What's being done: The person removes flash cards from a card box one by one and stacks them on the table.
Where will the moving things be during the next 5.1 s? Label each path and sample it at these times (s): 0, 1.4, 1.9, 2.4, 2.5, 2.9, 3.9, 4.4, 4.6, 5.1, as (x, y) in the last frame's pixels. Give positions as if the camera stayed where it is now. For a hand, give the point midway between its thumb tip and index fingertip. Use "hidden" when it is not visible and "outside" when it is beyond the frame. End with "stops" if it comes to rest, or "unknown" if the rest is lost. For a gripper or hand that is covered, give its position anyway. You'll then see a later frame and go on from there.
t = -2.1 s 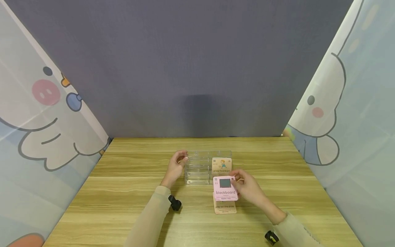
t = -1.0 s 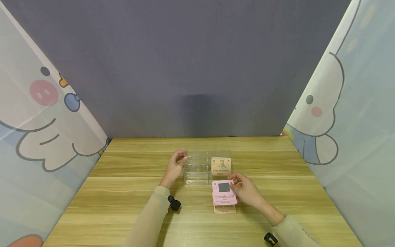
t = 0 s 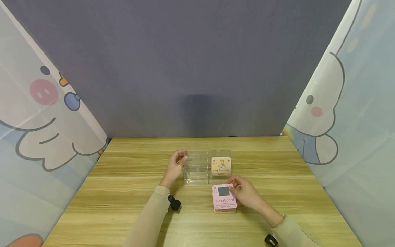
right hand: (229, 191) (229, 196) (230, 198) (229, 197) (229, 198) (230, 197) (232, 189) (231, 181) (231, 177) (231, 172)

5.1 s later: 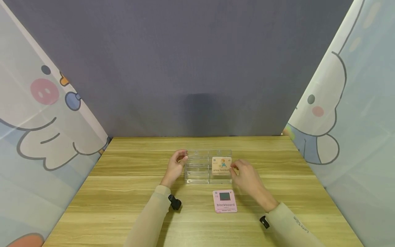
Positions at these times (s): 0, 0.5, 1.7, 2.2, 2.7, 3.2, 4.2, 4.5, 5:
right hand: (232, 172) (230, 166) (228, 162) (227, 163) (227, 164) (227, 164) (228, 160) stops

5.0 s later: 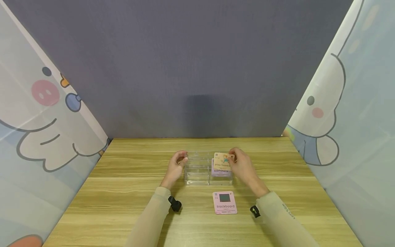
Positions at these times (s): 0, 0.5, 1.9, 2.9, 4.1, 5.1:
orange play football flash card: (223, 162) (223, 162) (224, 166) (222, 170) (223, 178) (225, 184)
right hand: (229, 159) (229, 158) (229, 161) (227, 165) (229, 173) (230, 178)

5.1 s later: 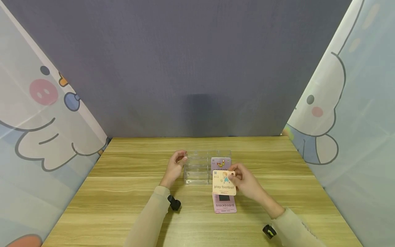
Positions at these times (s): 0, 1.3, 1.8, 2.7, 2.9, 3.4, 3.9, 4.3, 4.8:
orange play football flash card: (224, 183) (224, 192) (223, 195) (224, 199) stops
right hand: (229, 177) (228, 186) (227, 189) (227, 193) (227, 194) (228, 197) (227, 198) (227, 199) (227, 195)

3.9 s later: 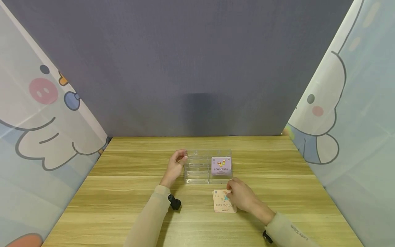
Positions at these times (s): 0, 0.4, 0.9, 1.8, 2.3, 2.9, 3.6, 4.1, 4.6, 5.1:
right hand: (228, 198) (227, 199) (228, 195) (232, 182) (233, 176) (231, 169) (230, 165) (230, 163) (229, 162) (227, 162)

